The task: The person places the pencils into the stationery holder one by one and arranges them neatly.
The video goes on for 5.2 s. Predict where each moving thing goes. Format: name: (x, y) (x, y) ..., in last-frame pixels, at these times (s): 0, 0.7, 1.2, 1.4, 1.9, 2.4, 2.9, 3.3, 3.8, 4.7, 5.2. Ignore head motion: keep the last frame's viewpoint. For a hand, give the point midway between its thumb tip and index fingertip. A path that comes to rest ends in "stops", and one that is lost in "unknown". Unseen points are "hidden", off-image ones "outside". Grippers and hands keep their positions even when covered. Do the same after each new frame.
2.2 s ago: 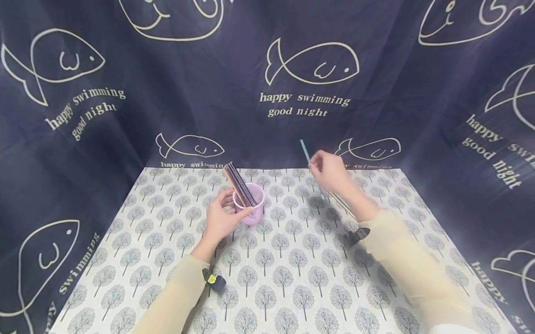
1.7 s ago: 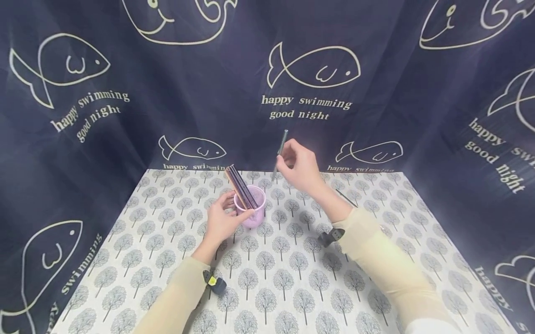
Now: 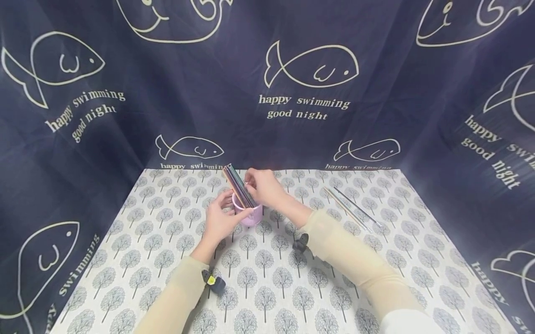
yellow pencil: (345, 209) (345, 209) (345, 209) (345, 209) (345, 209) (337, 199) (329, 173) (295, 156) (254, 173) (241, 184) (240, 186)
right hand: (251, 184) (302, 163) (330, 172) (338, 180) (345, 202) (347, 206) (333, 175) (298, 158) (260, 175) (249, 189) (261, 180)

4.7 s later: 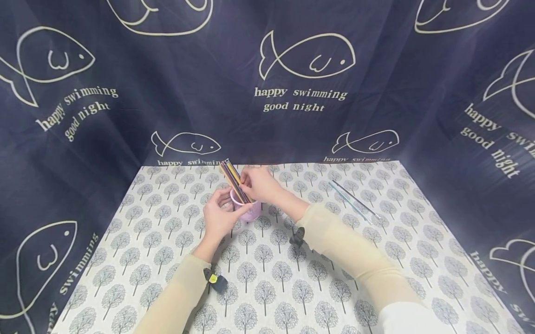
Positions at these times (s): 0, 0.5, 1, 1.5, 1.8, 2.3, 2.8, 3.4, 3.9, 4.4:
light blue pencil: (348, 200) (348, 200) (348, 200) (348, 200) (348, 200) (338, 190) (339, 181) (285, 146) (253, 167) (246, 178)
right hand: (246, 185) (258, 175) (308, 159) (341, 174) (348, 189) (349, 196) (342, 184) (292, 144) (260, 164) (253, 177)

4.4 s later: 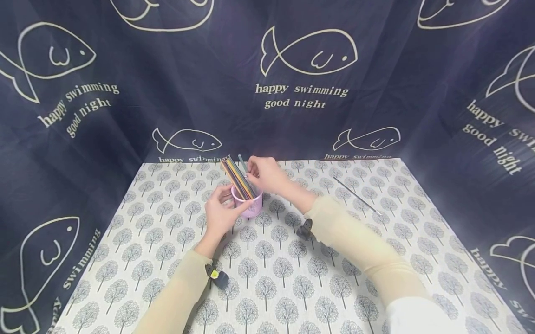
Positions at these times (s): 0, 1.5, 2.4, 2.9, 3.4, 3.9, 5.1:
black pencil: (357, 197) (357, 197) (357, 197) (337, 186) (311, 167) (269, 155) (243, 176)
right hand: (254, 174) (316, 158) (349, 184) (349, 186) (315, 161) (276, 145) (247, 170)

